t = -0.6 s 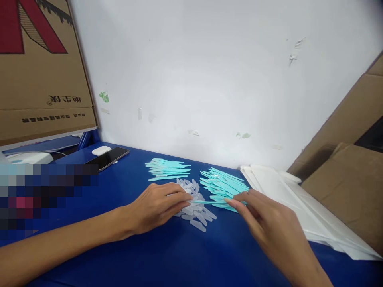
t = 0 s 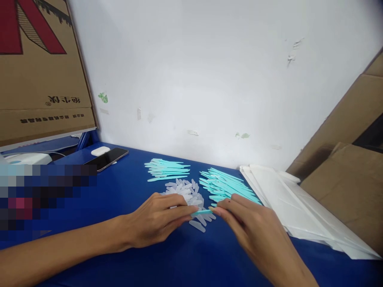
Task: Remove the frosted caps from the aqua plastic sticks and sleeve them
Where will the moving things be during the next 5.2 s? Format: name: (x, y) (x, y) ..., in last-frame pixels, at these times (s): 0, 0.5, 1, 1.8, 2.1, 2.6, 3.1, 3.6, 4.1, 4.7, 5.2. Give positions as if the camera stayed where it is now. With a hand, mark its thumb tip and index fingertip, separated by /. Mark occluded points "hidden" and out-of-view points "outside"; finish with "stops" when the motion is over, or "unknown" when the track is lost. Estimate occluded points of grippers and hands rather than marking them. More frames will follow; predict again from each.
aqua plastic stick: (211, 211) (181, 167) hidden hidden hidden hidden hidden hidden hidden hidden hidden
aqua plastic stick: hidden hidden hidden (243, 210) (243, 210) (224, 200) (219, 203) (208, 213) (194, 188) (172, 175) (172, 175)
frosted plastic cap: hidden hidden hidden (187, 189) (185, 189) (183, 190) (187, 192) (185, 208) (175, 185) hidden hidden
aqua plastic stick: hidden hidden hidden hidden hidden hidden hidden hidden hidden (241, 212) (238, 202)
left hand: (186, 216)/(198, 209) (170, 173)/(172, 171) (171, 178)/(173, 174) (175, 196)/(193, 190) (176, 192)/(187, 190) (186, 188)/(186, 185) (189, 194)/(183, 194) (197, 215)/(190, 213) (182, 187)/(188, 184) (170, 177)/(171, 175) (180, 213)/(185, 213)
right hand: (217, 209)/(216, 216) (239, 199)/(240, 191) (245, 216)/(244, 213) (253, 217)/(251, 220) (248, 205)/(248, 210) (230, 203)/(222, 196) (230, 205)/(222, 205) (215, 214)/(207, 217) (227, 202)/(225, 187) (245, 218)/(236, 213) (237, 202)/(237, 204)

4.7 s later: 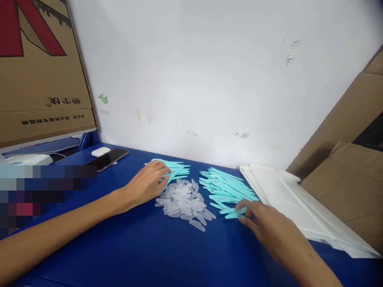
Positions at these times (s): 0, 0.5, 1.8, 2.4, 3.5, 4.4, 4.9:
aqua plastic stick: (241, 211) (238, 201) (221, 208) (215, 211) (206, 220) (178, 176) (179, 176)
frosted plastic cap: hidden (179, 196) (187, 202) (193, 206) (190, 218) hidden hidden
aqua plastic stick: hidden hidden hidden hidden (240, 208) (243, 211) (247, 218)
left hand: (169, 177)/(171, 175) (180, 212)/(185, 213) (193, 197)/(184, 197) (194, 201)/(185, 201) (198, 224)/(190, 226) (171, 174)/(170, 177) (188, 228)/(194, 226)
right hand: (245, 217)/(236, 212) (237, 201)/(237, 203) (216, 212)/(210, 206) (217, 213)/(212, 222) (208, 222)/(210, 245) (247, 224)/(247, 227) (244, 221)/(240, 221)

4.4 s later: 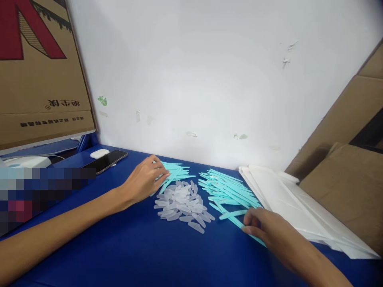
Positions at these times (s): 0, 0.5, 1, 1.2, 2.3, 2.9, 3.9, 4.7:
aqua plastic stick: (242, 212) (246, 220) (254, 207) (248, 204) (210, 221) (182, 170) hidden hidden
frosted plastic cap: hidden (186, 219) (192, 217) (194, 216) (198, 218) hidden hidden hidden
left hand: (170, 176)/(169, 178) (187, 230)/(193, 228) unknown
right hand: (246, 225)/(246, 229) (243, 223)/(239, 222) (243, 207)/(245, 212) (238, 205)/(238, 206) (209, 222)/(202, 222) (239, 196)/(235, 185) (243, 224)/(242, 226) (244, 223)/(243, 224)

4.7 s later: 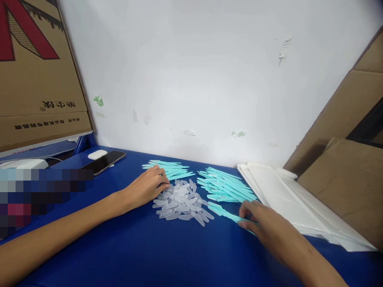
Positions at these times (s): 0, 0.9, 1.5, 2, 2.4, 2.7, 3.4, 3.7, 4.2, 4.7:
aqua plastic stick: (236, 218) (218, 204) (212, 204) (206, 208) (200, 210) (190, 185) hidden hidden hidden hidden
frosted plastic cap: (168, 187) (183, 187) (182, 189) (183, 197) (181, 201) (174, 186) hidden hidden hidden hidden
aqua plastic stick: (231, 217) (231, 217) (231, 217) (231, 217) (231, 217) (231, 217) (234, 220) (234, 217) (230, 213) (219, 201)
frosted plastic cap: hidden hidden hidden hidden hidden hidden hidden hidden (181, 202) (184, 188)
left hand: (171, 185)/(169, 186) (182, 187)/(183, 184) (184, 189)/(178, 189) (188, 199)/(182, 198) (188, 205)/(193, 198) (177, 187)/(187, 183) (175, 189)/(180, 185) (185, 224)/(199, 208) (185, 214)/(188, 216) (182, 197)/(188, 185)
right hand: (243, 220)/(242, 221) (225, 207)/(224, 206) (225, 211)/(222, 212) (219, 213)/(216, 214) (216, 214)/(211, 216) (239, 192)/(234, 196) (241, 221)/(243, 229) (241, 218)/(242, 225) (239, 214)/(241, 222) (227, 203)/(224, 206)

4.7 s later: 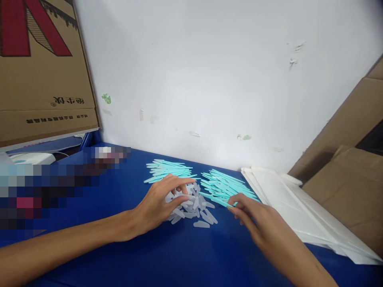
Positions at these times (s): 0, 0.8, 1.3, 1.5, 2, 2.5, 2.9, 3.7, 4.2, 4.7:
aqua plastic stick: (226, 204) (226, 205) (227, 205) (227, 205) (222, 208) (214, 211) (207, 210) (176, 173) hidden hidden
frosted plastic cap: (190, 189) (188, 247) (195, 232) (194, 211) (192, 204) (193, 210) (195, 208) hidden hidden hidden
left hand: (188, 198)/(195, 186) (185, 226)/(191, 223) (191, 232)/(197, 234) (191, 216)/(193, 215) (189, 207)/(199, 198) (190, 212)/(202, 205) (182, 204)/(201, 202) (173, 179)/(172, 176) (171, 173)/(169, 172) (181, 195)/(184, 190)
right hand: (233, 207)/(230, 209) (233, 206)/(227, 207) (233, 205)/(226, 206) (234, 205)/(227, 206) (230, 209)/(224, 212) (224, 211)/(216, 214) (215, 213)/(207, 211) (236, 222)/(233, 201) (236, 222)/(233, 202) (234, 219)/(222, 205)

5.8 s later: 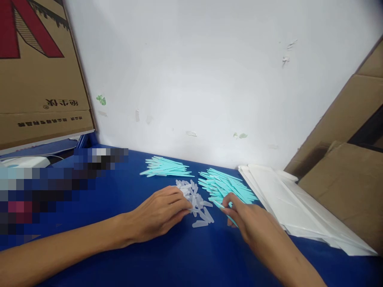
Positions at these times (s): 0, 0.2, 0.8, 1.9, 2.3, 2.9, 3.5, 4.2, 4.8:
aqua plastic stick: (227, 213) (226, 211) (225, 212) (201, 220) (179, 173) (178, 179) stops
frosted plastic cap: (190, 208) (191, 206) (195, 209) (193, 220) hidden hidden (159, 182) hidden hidden
aqua plastic stick: hidden hidden hidden hidden (237, 216) (235, 215) (230, 210) (224, 201) (226, 197)
frosted plastic cap: (200, 224) (200, 224) (200, 224) (200, 224) (200, 224) (200, 224) (194, 220) (178, 189) (183, 189)
left hand: (187, 212)/(193, 211) (185, 208)/(193, 207) (187, 213)/(200, 208) (186, 217)/(201, 219) (165, 175)/(168, 178) (179, 201)/(188, 199) (179, 229)/(202, 222) (184, 187)/(182, 189) (187, 188)/(182, 191)
right hand: (226, 209)/(224, 212) (219, 209)/(217, 212) (219, 214)/(214, 214) (207, 223)/(205, 226) (241, 206)/(242, 203) (242, 219)/(244, 226) (235, 212)/(236, 218) (233, 201)/(231, 203) (238, 202)/(230, 199)

